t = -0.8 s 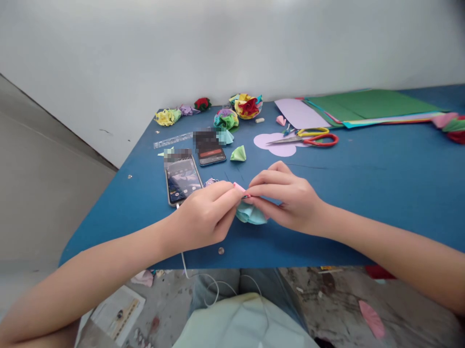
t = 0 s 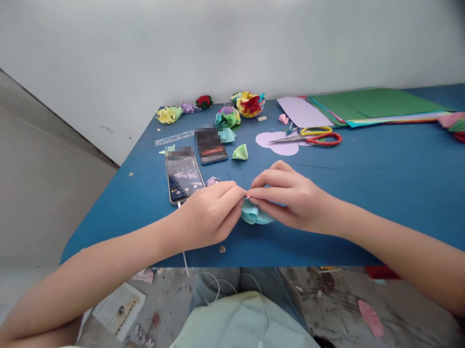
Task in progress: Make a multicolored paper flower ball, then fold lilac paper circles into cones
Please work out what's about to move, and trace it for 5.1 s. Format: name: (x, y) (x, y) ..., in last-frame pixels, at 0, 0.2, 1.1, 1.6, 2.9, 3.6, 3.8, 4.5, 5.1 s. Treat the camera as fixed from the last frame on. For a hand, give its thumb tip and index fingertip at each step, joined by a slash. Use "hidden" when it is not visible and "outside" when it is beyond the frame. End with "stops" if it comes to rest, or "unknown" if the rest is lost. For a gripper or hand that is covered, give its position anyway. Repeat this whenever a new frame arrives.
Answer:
pink, green and blue paper flower ball: (253, 209) (254, 209) (256, 216) (255, 217) (258, 220) (260, 221) (261, 223) (258, 226) (256, 223)
right hand: (257, 200)/(247, 199) (255, 201)/(247, 198) (257, 203)/(249, 205) (255, 201)/(248, 206) (254, 200)/(253, 205) (256, 205)/(254, 208) (255, 207)/(254, 210) (257, 209)/(253, 213) (255, 204)/(251, 209)

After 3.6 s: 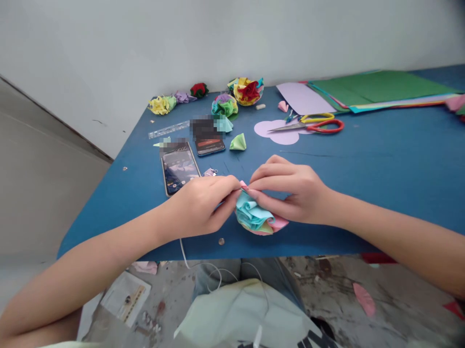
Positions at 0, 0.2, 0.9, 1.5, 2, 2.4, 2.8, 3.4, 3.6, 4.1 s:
pink, green and blue paper flower ball: (258, 212) (259, 214) (257, 217) (254, 214) (250, 222) (240, 200) (240, 194) (250, 198) (254, 203) (249, 199)
left hand: (238, 197)/(238, 198) (240, 198)/(240, 198) (237, 200)/(243, 200) (233, 198)/(237, 195) (233, 205)/(235, 207) (236, 191)/(232, 204) (236, 195)/(238, 199) (238, 200)/(247, 198) (235, 203)/(244, 200) (236, 198)/(243, 199)
right hand: (254, 196)/(252, 199) (252, 198)/(252, 201) (255, 200)/(251, 204) (253, 195)/(249, 200) (252, 203)/(250, 208) (246, 195)/(252, 198) (248, 198)/(243, 192) (259, 199)/(261, 201) (258, 199)/(254, 198) (254, 199)/(253, 199)

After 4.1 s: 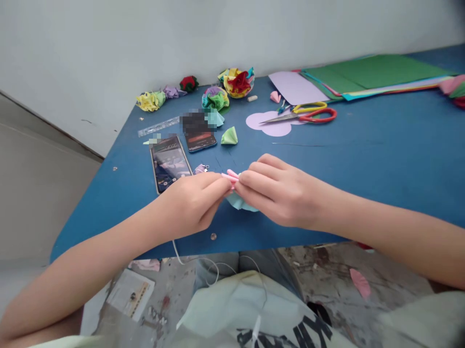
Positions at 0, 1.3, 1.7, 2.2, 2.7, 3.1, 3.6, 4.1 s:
pink, green and blue paper flower ball: (238, 194) (241, 201) (243, 209) (238, 202) (241, 206) stops
left hand: (224, 193)/(232, 194) (224, 196)/(230, 187) (218, 190)/(227, 188) (223, 190)/(230, 189) (219, 197)/(235, 187) (225, 202)/(229, 197) (223, 201)/(233, 196) (226, 203)/(230, 200)
right hand: (242, 194)/(242, 193) (239, 192)/(233, 190) (237, 191)/(233, 194) (240, 193)/(239, 192) (237, 193)/(234, 196) (238, 196)/(238, 199) (239, 196)/(237, 203) (239, 197)/(238, 203)

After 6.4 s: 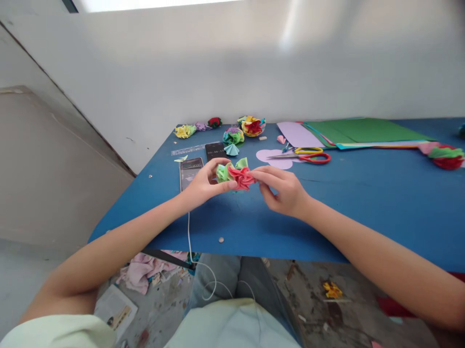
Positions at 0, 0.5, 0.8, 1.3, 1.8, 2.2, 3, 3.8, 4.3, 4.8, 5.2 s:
pink, green and blue paper flower ball: (235, 176) (238, 190) (236, 200) (240, 196) (238, 186) (237, 195) (228, 213) (242, 186) (238, 184) (237, 195) (237, 207)
left hand: (237, 184)/(233, 164) (240, 203)/(242, 183) (240, 210)/(245, 192) (242, 201)/(246, 184) (237, 194)/(238, 168) (234, 200)/(245, 171) (233, 220)/(252, 187) (235, 179)/(242, 176) (236, 185)/(240, 172) (230, 197)/(244, 180) (231, 206)/(248, 192)
right hand: (261, 185)/(247, 176) (254, 193)/(245, 180) (249, 202)/(238, 191) (250, 192)/(246, 190) (255, 189)/(247, 185) (251, 194)/(244, 190) (242, 211)/(236, 206) (256, 186)/(250, 175) (264, 183)/(253, 161) (279, 159)/(269, 159) (249, 164)/(253, 158)

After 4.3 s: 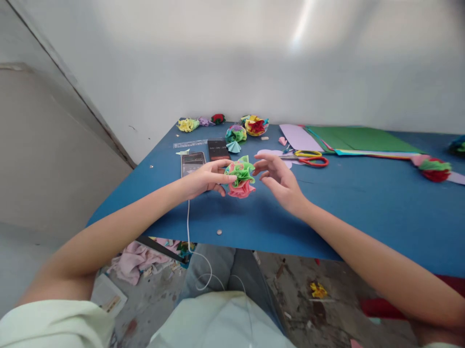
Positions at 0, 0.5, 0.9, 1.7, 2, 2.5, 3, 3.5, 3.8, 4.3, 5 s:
pink, green and blue paper flower ball: (240, 179) (239, 189) (237, 201) (230, 165) (231, 177) (231, 180) (228, 165) (229, 170) (233, 174) (234, 175) (232, 179)
light green paper cone: (245, 159) (245, 159) (245, 159) (260, 164) (258, 171) (258, 161) stops
turquoise paper cone: (233, 147) (233, 147) (233, 147) (233, 147) (233, 147) (233, 147) (243, 136) (252, 168) (253, 170) (253, 171) (248, 181)
left hand: (238, 179)/(242, 168) (231, 191)/(245, 176) (232, 199)/(248, 188) (221, 159)/(233, 158) (226, 169)/(239, 164) (227, 171)/(241, 167) (219, 159)/(233, 152) (222, 165)/(235, 157) (226, 173)/(239, 160) (228, 173)/(240, 161) (227, 184)/(242, 162)
right hand: (264, 180)/(256, 158) (280, 159)/(270, 158) (250, 162)/(254, 156) (272, 169)/(271, 163) (270, 171)/(262, 169) (249, 148)/(237, 143) (252, 139)/(249, 140) (264, 175)/(260, 168) (262, 176)/(258, 169) (261, 178)/(256, 172) (259, 185)/(251, 180)

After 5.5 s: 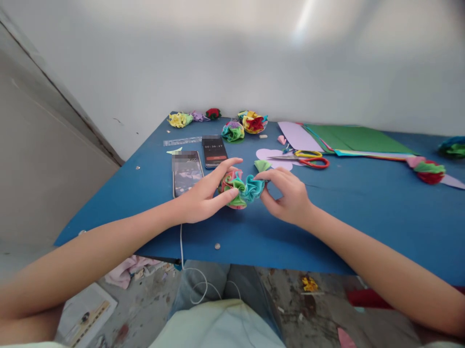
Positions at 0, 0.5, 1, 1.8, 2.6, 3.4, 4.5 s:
pink, green and blue paper flower ball: (232, 189) (224, 191) (231, 193) (244, 213) (244, 221) (245, 217) (245, 217)
turquoise paper cone: (253, 189) (256, 177) (257, 187) (258, 184) (258, 184) (253, 181) (251, 186)
left hand: (239, 192)/(244, 162) (222, 188)/(237, 169) (235, 187)/(238, 190) (237, 200)/(235, 204) (232, 205)/(230, 213) (232, 202)/(230, 209) (233, 201)/(232, 207)
right hand: (263, 188)/(256, 183) (267, 181)/(260, 178) (248, 196)/(252, 186) (248, 200)/(243, 206) (270, 177)/(258, 176) (256, 187)/(262, 184) (257, 182)/(253, 181)

